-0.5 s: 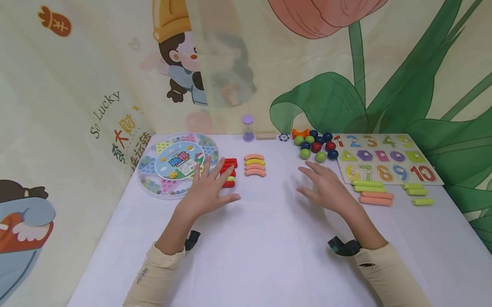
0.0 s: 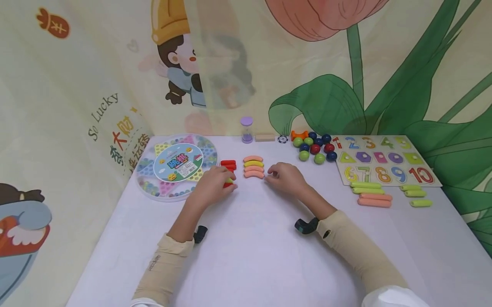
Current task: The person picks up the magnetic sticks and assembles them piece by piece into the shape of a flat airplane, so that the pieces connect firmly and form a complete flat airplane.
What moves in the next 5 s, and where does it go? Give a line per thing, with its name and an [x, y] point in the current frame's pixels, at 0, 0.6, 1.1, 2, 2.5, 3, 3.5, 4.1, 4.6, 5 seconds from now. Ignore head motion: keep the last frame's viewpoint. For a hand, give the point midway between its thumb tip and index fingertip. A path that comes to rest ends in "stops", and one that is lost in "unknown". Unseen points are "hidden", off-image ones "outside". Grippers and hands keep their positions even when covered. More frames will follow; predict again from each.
pink curved magnetic stick: [254, 174] [252, 186] [248, 199] [249, 201] [250, 202] [250, 202] [249, 202] [248, 204] [242, 221] [234, 223]
pink curved magnetic stick: [254, 169] [254, 169] [254, 169] [259, 183] [256, 183] [266, 181] [260, 184] [251, 186] [244, 194] [232, 196]
left hand: [234, 185] [242, 188] [249, 204] [250, 207] [249, 209] [250, 210] [250, 210] [249, 207] [242, 211] [231, 216]
right hand: [267, 177] [256, 186] [255, 181] [264, 182] [259, 182] [264, 173] [259, 184] [252, 184] [244, 185] [225, 188]

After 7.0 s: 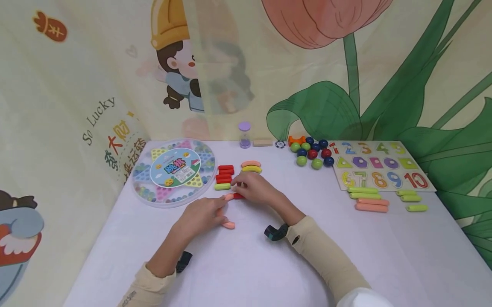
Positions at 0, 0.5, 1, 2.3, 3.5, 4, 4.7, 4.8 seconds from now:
short lime green magnetic stick: [223, 187] [234, 186] [254, 214] [245, 222] [251, 208] [249, 219] [252, 223] [252, 223]
left hand: [225, 218] [226, 216] [227, 213] [232, 211] [232, 213] [235, 209] [237, 205] [241, 199]
right hand: [230, 190] [235, 188] [254, 214] [239, 225] [247, 211] [242, 222] [282, 170] [292, 161]

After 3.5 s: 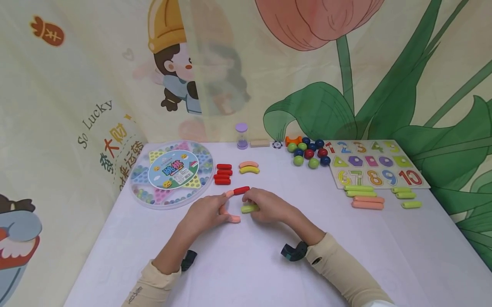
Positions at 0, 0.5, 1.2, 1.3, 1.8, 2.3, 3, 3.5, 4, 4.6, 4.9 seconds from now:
pink curved magnetic stick: [232, 218] [232, 219] [232, 220] [232, 221] [232, 221] [232, 221] hidden hidden [239, 225] stops
short red magnetic stick: [241, 190] [244, 191] [247, 193] [247, 193] [251, 195] stops
short lime green magnetic stick: [249, 208] [247, 218] [251, 223] [251, 223] [251, 223] [251, 223] [254, 221] [254, 221] [253, 227] stops
green magnetic ball: [298, 160] [298, 160] [296, 162] [295, 162] [280, 181] [265, 195] stops
green magnetic ball: [314, 163] [314, 163] [314, 163] [314, 163] [314, 163] [314, 163] [282, 202] [267, 220] [268, 226] stops
left hand: [231, 213] [233, 209] [236, 205] [239, 199] [249, 198] [250, 199] [249, 225] [249, 227] [245, 211] [243, 214] [244, 215]
right hand: [246, 211] [241, 222] [279, 170] [290, 161] [275, 183] [273, 178] [276, 204] [258, 226] [258, 184] [222, 182] [224, 185]

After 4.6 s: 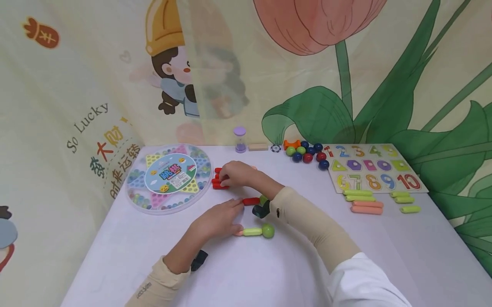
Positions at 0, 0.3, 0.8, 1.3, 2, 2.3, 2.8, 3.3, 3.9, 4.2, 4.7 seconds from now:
short red magnetic stick: [220, 187] [220, 190] [246, 191] [250, 189] [264, 190] stops
short red magnetic stick: [216, 181] [216, 181] [216, 181] [216, 181] [216, 181] [216, 181] [217, 188] [260, 198] [276, 250] [271, 248] [269, 250]
right hand: [220, 186] [223, 189] [249, 190] [248, 190] [259, 182] [236, 177] [218, 189] [253, 191] [272, 237] [266, 233] [289, 179]

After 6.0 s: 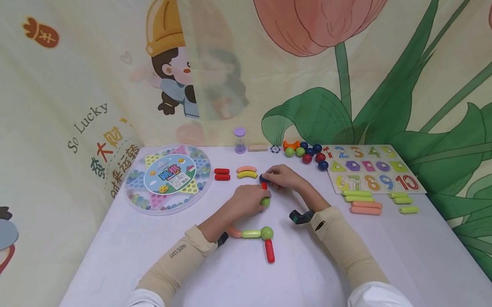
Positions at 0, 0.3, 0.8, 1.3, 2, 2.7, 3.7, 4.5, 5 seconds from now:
dark blue magnetic ball: [323, 165] [323, 165] [321, 171] [292, 244] [272, 269] [270, 267] [270, 267] [269, 264] hidden
yellow curved magnetic stick: [248, 174] [248, 174] [248, 174] [248, 174] [248, 174] [248, 174] [243, 171] [270, 168] [276, 167]
left hand: [265, 206] [266, 205] [264, 236] [265, 234] [264, 232] [258, 219] [253, 220] [249, 218] unknown
right hand: [263, 177] [270, 172] [317, 174] [280, 250] [261, 278] [266, 223] [244, 171] [266, 166] [239, 167]

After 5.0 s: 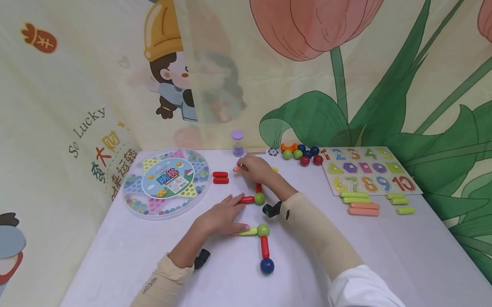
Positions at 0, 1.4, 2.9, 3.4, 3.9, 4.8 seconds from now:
yellow curved magnetic stick: [274, 170] [266, 168] stops
pink curved magnetic stick: [239, 170] [272, 252] [269, 247] stops
dark red magnetic ball: [304, 161] [304, 161] [304, 161] [304, 161] [304, 161] [278, 168]
right hand: [237, 169] [267, 258] [256, 200] [305, 160] [310, 162] [272, 164]

